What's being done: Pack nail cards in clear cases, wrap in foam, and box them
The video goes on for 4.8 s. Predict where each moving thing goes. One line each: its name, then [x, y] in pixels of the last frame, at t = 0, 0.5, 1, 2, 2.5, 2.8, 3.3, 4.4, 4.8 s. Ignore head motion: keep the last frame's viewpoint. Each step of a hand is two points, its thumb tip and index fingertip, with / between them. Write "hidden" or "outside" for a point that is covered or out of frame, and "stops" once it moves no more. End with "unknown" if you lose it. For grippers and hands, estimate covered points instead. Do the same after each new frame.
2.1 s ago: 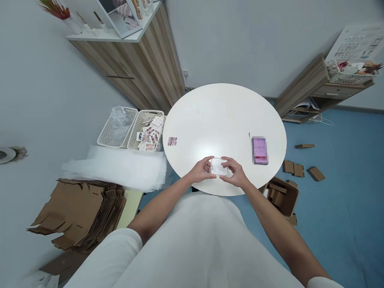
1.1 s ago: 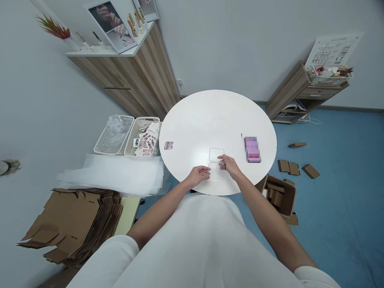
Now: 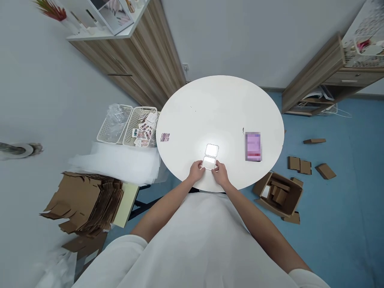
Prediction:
card of purple press-on nails: [165, 138] [165, 138] [165, 138] [166, 139] [177, 146] [196, 156] [210, 162] stops
left hand: [205, 169]/[203, 162] [205, 169]/[204, 161] [162, 148]/[162, 139] [163, 143]/[165, 134] [173, 152]/[175, 140] [191, 163]/[194, 150] [205, 168]/[208, 157] [205, 166]/[206, 159] [205, 165]/[207, 159]
right hand: [214, 170]/[214, 162] [214, 168]/[218, 159] [179, 153]/[181, 145] [169, 143]/[171, 136] [181, 153]/[183, 140] [201, 163]/[203, 150] [214, 169]/[216, 158] stops

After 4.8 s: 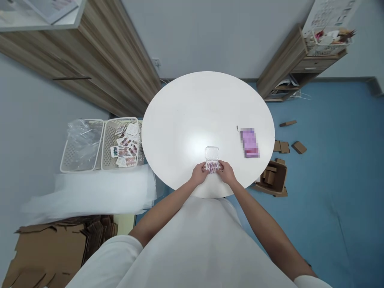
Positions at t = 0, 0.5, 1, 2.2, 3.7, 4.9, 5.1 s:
clear plastic hinged case: [212, 160] [228, 176] [255, 192] [276, 196] [209, 158] [159, 151] [158, 150]
card of purple press-on nails: [212, 167] [224, 181] [255, 194] [276, 197] [209, 159] [160, 154] [159, 152]
left hand: [208, 171]/[207, 164] [220, 176]/[221, 172] [250, 187]/[249, 183] [272, 198]/[266, 188] [206, 166]/[203, 157] [158, 158]/[155, 151] [158, 159]/[152, 150]
right hand: [218, 170]/[218, 161] [234, 181]/[234, 177] [265, 195]/[261, 191] [280, 203]/[279, 196] [216, 165]/[215, 154] [163, 158]/[165, 145] [162, 157]/[166, 144]

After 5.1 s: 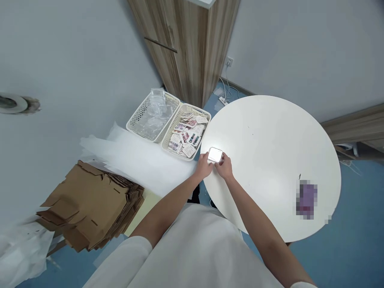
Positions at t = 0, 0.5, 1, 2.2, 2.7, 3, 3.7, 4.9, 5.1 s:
clear plastic hinged case: [215, 155] [215, 154] [215, 154] [215, 154] [215, 154] [215, 154] [215, 154] [214, 155] [226, 161]
card of purple press-on nails: [215, 158] [215, 154] [215, 154] [215, 154] [215, 154] [215, 154] [215, 154] [214, 155] [226, 161]
white foam wrapping sheet: [139, 160] [139, 160] [142, 163] [166, 157] [252, 180] [259, 181] [251, 182] stops
left hand: [211, 164]/[209, 152] [176, 179]/[170, 169] [166, 176]/[161, 170] [183, 173]/[174, 169] [244, 194]/[238, 178] [242, 198]/[241, 184] [235, 198]/[236, 187] [213, 158]/[207, 148] [223, 165]/[220, 154]
right hand: [217, 164]/[224, 153] [178, 176]/[175, 168] [169, 171]/[167, 162] [204, 172]/[188, 158] [278, 219]/[284, 202] unknown

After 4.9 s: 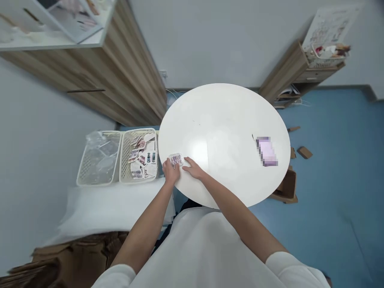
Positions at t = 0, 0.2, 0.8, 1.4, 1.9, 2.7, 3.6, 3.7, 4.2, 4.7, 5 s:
clear plastic hinged case: [175, 160] [188, 159] [229, 178] [238, 176] [235, 178] [227, 177] [221, 173] [221, 174] [222, 182] [222, 181] [222, 179]
card of purple press-on nails: [175, 160] [188, 159] [229, 178] [238, 176] [235, 178] [227, 177] [222, 175] [221, 175] [221, 178] stops
left hand: [177, 163]/[169, 158] [188, 164]/[182, 156] [226, 184]/[224, 172] [235, 180]/[233, 168] [229, 185]/[232, 171] [219, 188]/[225, 174] [219, 192]/[218, 174] [220, 193]/[218, 175] [218, 189]/[218, 186] [215, 183]/[214, 184] [214, 181]/[213, 184]
right hand: [183, 168]/[185, 158] [191, 167]/[192, 158] [234, 190]/[234, 180] [240, 191]/[241, 181] [240, 192]/[245, 181] [230, 187]/[236, 176] [227, 187]/[223, 175] [228, 182]/[224, 175] [230, 194]/[227, 187] [231, 188]/[229, 187] [230, 185]/[228, 185]

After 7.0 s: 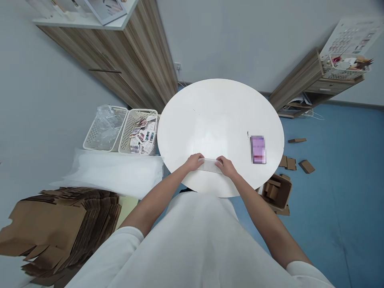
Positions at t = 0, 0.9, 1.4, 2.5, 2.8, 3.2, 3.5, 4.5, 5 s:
white foam wrapping sheet: [211, 146] [209, 145] [209, 154] [207, 157] [208, 158] [208, 157] [206, 165] [207, 161] [209, 162]
left hand: [203, 162]/[204, 160] [202, 165]/[205, 159] [203, 178]/[206, 168] [192, 167]/[192, 168] [193, 168]/[191, 158] [201, 177]/[206, 168] [199, 183]/[203, 175] [194, 162]/[192, 155] [202, 180]/[207, 168]
right hand: [217, 164]/[217, 162] [217, 166]/[214, 163] [211, 178]/[210, 170] [219, 167]/[218, 165] [224, 173]/[224, 165] [211, 178]/[209, 171] [209, 185]/[209, 177] [220, 169]/[224, 162] [219, 169]/[222, 167]

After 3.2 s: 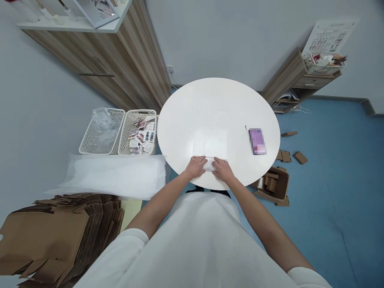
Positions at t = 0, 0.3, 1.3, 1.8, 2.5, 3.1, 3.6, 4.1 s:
white foam wrapping sheet: [210, 152] [209, 160] [209, 156] [211, 157] [207, 155] [200, 152] [203, 152] [206, 151]
left hand: [205, 172]/[209, 163] [204, 178]/[207, 170] [197, 158]/[194, 152] [206, 175]/[210, 163] [210, 177]/[215, 167] [196, 164]/[185, 159] [200, 163]/[197, 165] [207, 171]/[208, 165]
right hand: [214, 172]/[212, 166] [214, 179]/[212, 172] [223, 163]/[226, 156] [222, 163]/[224, 161] [217, 160]/[215, 157] [211, 166]/[208, 156] [209, 166]/[208, 157] [209, 161]/[208, 157]

